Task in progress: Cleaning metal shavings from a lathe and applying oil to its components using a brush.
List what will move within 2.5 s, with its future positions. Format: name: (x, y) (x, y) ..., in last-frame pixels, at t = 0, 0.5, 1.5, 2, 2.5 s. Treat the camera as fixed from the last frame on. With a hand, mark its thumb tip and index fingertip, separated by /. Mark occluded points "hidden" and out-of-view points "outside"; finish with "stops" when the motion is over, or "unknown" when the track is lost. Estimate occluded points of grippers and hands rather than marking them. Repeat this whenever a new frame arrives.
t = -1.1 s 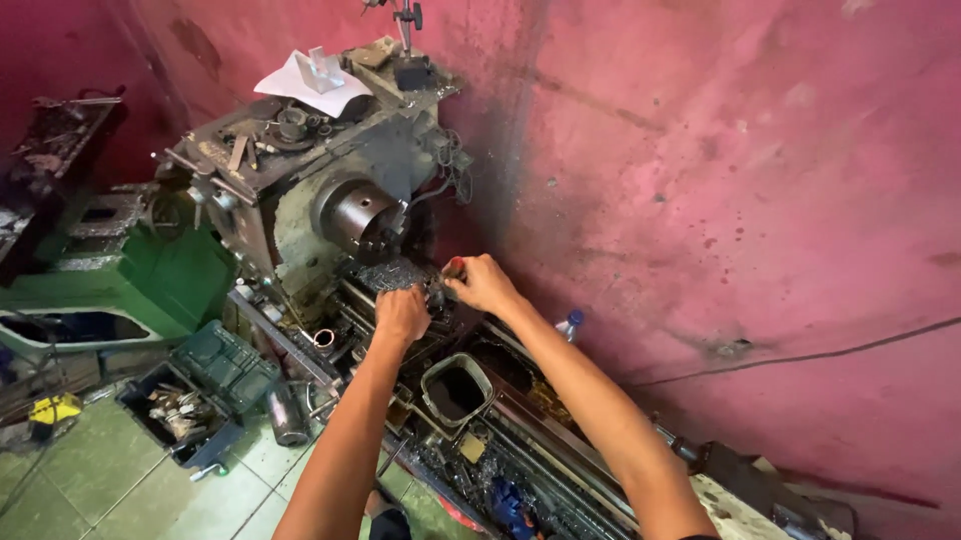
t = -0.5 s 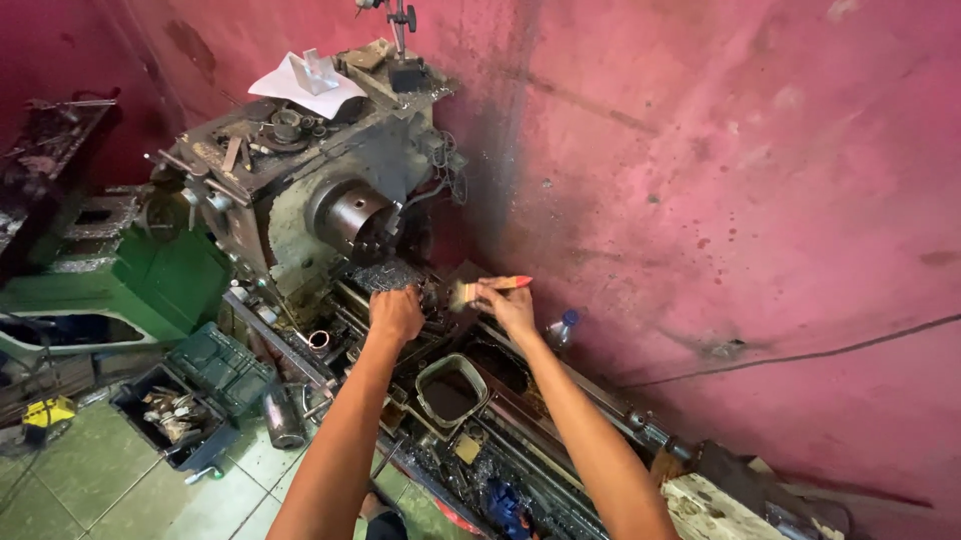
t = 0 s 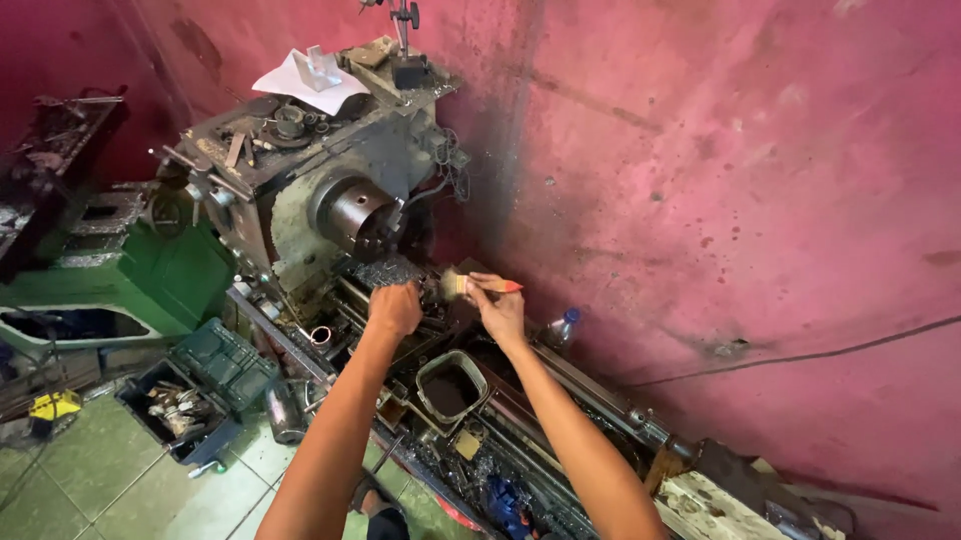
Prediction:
red-handled paint brush: (480, 285) (455, 264) (414, 252) (464, 291) (445, 287)
left hand: (413, 293)/(410, 305) (394, 306)/(392, 305) (402, 309)/(401, 307) (405, 309)/(399, 301) (403, 297)/(397, 304)
right hand: (464, 285)/(466, 283) (443, 273)/(448, 269) (406, 272)/(422, 268) (448, 289)/(453, 284) (438, 289)/(439, 285)

